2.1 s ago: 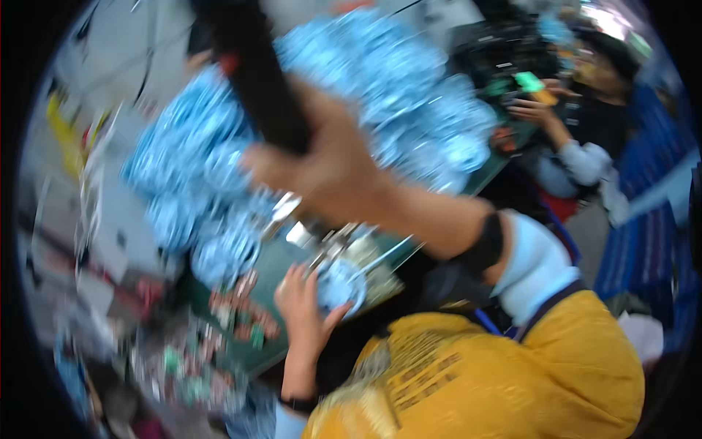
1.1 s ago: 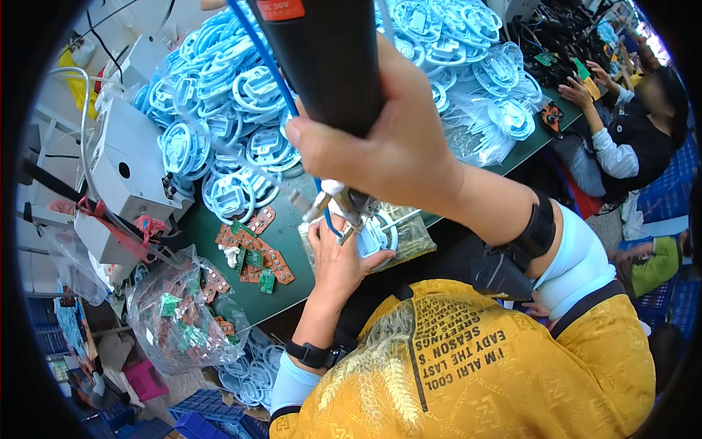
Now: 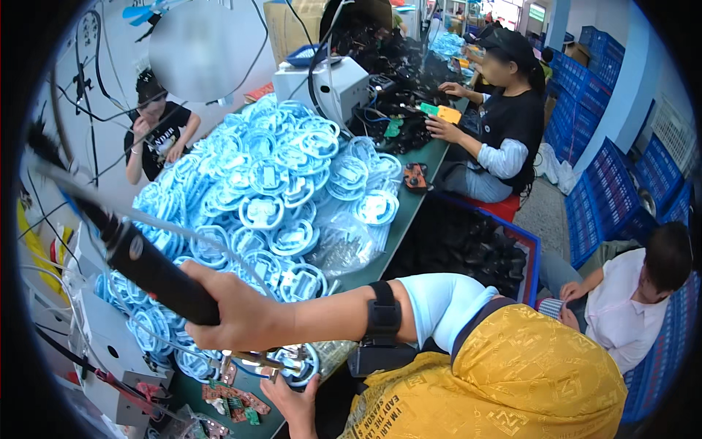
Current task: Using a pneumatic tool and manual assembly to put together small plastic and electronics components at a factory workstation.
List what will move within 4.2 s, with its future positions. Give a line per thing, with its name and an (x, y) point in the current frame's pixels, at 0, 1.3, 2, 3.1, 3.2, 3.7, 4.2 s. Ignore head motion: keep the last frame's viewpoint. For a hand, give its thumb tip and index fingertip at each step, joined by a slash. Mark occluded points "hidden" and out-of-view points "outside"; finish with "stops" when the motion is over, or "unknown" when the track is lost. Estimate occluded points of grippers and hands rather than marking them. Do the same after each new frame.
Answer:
black pneumatic screwdriver: (170, 285) (204, 327) (214, 284) (190, 228) stops
blue plastic wheel assembly with rod: (294, 364) (303, 376) (290, 355) (295, 363) (293, 364) (292, 363) (285, 355)
left hand: (313, 381)/(274, 365) (324, 374)/(285, 352) (323, 358)/(313, 343) (309, 380)/(277, 358) (304, 382)/(273, 362) (308, 380)/(274, 363) (278, 365)/(276, 357)
right hand: (191, 329)/(179, 290) (214, 371)/(187, 334) (205, 305)/(197, 275) (288, 256)/(290, 250) (302, 311)/(307, 304) (295, 366)/(306, 357) (302, 381)/(301, 362)

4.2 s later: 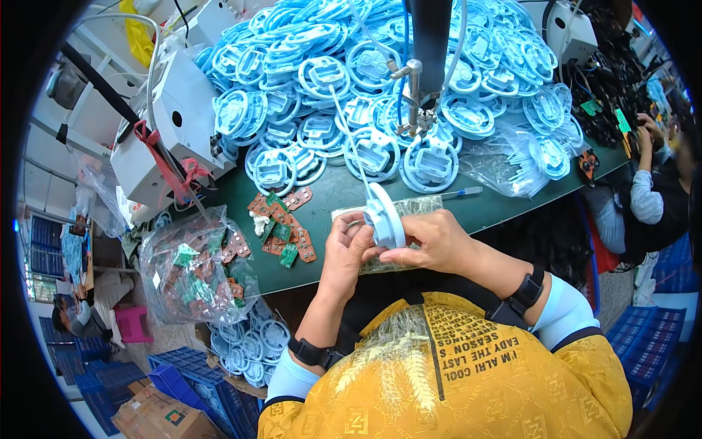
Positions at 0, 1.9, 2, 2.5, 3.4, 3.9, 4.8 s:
blue plastic wheel housing: (371, 154) (371, 154) (371, 154) (381, 175) (398, 213) (387, 219) (390, 219)
left hand: (368, 225)/(365, 213) (267, 306)/(262, 298) (299, 278)/(292, 268) (305, 268)/(300, 247) (355, 236)/(350, 220) (350, 236)/(347, 228) (353, 244)/(352, 234)
right hand: (385, 260)/(397, 239) (387, 202)/(381, 180) (382, 177)/(380, 140) (358, 187)/(355, 163) (408, 236)/(406, 226) (397, 254)/(395, 234) (399, 258)/(388, 224)

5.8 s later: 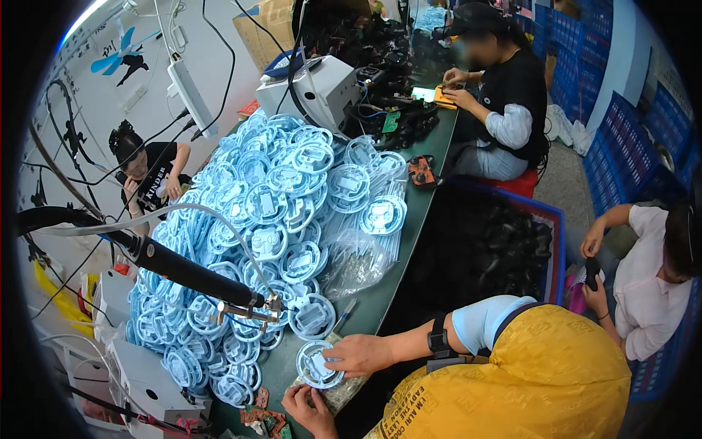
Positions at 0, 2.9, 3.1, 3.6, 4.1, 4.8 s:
blue plastic wheel housing: (320, 364) (275, 382) (275, 382) (301, 369) (305, 374) (307, 376)
small brown circuit board: hidden (275, 398) (275, 398) (298, 394) (296, 394) (295, 402)
left hand: (314, 393)/(308, 392) outside/(235, 432) (310, 420)/(297, 414) (321, 389)/(313, 386) (322, 395)/(316, 392) (321, 404)/(316, 399)
right hand: (349, 378)/(328, 367) (313, 326)/(290, 290) (353, 364)/(319, 351) (356, 357)/(337, 357) (358, 346)/(334, 348) (363, 357)/(340, 358)

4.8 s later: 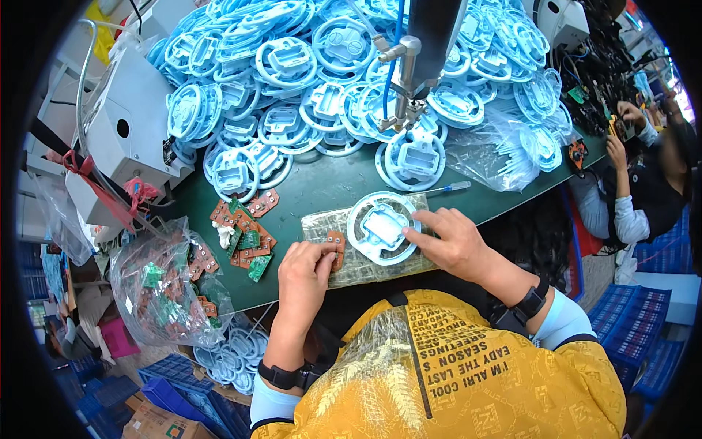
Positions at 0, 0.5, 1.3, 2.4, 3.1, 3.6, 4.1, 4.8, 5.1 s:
blue plastic wheel housing: (384, 228) (383, 233) (382, 233) (353, 227) (355, 230) (363, 233) (380, 235) stops
small brown circuit board: (336, 249) (371, 240) (386, 233) (371, 233) (372, 234) (374, 241) stops
thin blue plastic rod: hidden hidden hidden hidden hidden (484, 229) (458, 225) (447, 223) (447, 225)
left hand: (333, 259)/(333, 251) (360, 245)/(362, 236) (366, 248)/(368, 232) (338, 242)/(340, 218) (350, 255)/(341, 214) (360, 259)/(347, 219) (388, 266)/(368, 231) stops
right hand: (427, 246)/(411, 230) (413, 261)/(401, 246) (409, 264)/(397, 246) (457, 159)/(462, 160) (448, 157)/(446, 133) (413, 219)/(405, 199) (440, 228)/(438, 219) (432, 231)/(435, 225) (430, 233)/(435, 225)

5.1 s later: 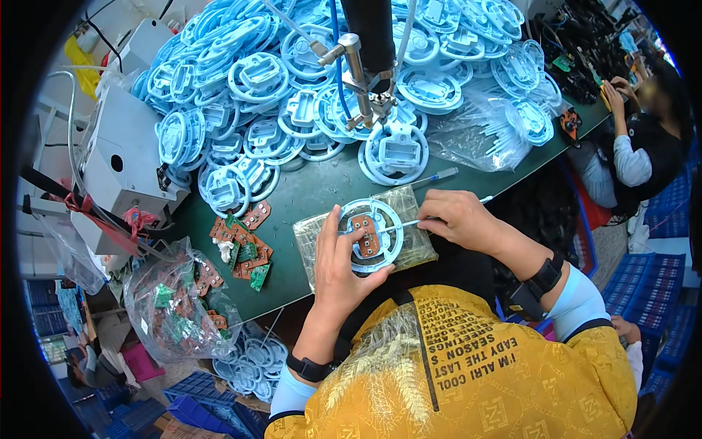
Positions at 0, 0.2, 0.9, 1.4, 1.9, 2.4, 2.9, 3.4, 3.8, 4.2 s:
black pneumatic screwdriver: (371, 38) (371, 38) outside (353, 61) (367, 10) (324, 77) (318, 83) outside outside (289, 0)
left hand: (385, 266)/(361, 233) (384, 266)/(361, 232) (383, 265)/(364, 232) (377, 245)/(359, 230) (368, 237)/(361, 229) (367, 237)/(362, 228) (368, 239)/(363, 231) (366, 239)/(359, 230) (312, 220)/(297, 209) unknown
right hand: (422, 226)/(426, 218) (419, 225)/(422, 216) (316, 1)/outside (286, 115)/(282, 35) (280, 42)/outside (262, 132)/(274, 62) (273, 138)/(294, 67) (233, 8)/outside (285, 66)/(319, 2) (260, 96)/(277, 37)

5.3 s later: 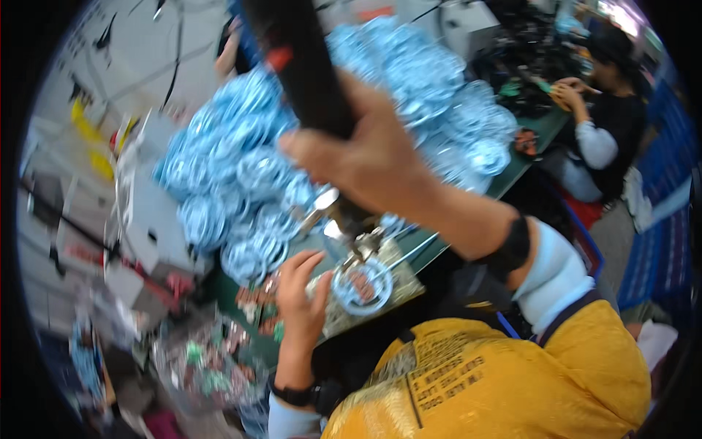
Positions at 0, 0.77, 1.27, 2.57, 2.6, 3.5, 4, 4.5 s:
black pneumatic screwdriver: (318, 110) (317, 167) (315, 160) (306, 159) (307, 154) hidden hidden hidden
left hand: (328, 276)/(319, 257) (358, 305)/(346, 291) (346, 301)/(333, 287) (371, 310)/(358, 292) (371, 308)/(358, 292) (370, 305)/(358, 289) (369, 305)/(353, 288) unknown
right hand: (281, 151)/(297, 120) (275, 180)/(284, 154) (266, 149)/(276, 135) (259, 167)/(263, 132) (258, 161)/(263, 127) (404, 267)/(397, 260) (397, 273)/(393, 266) (394, 274)/(393, 267)

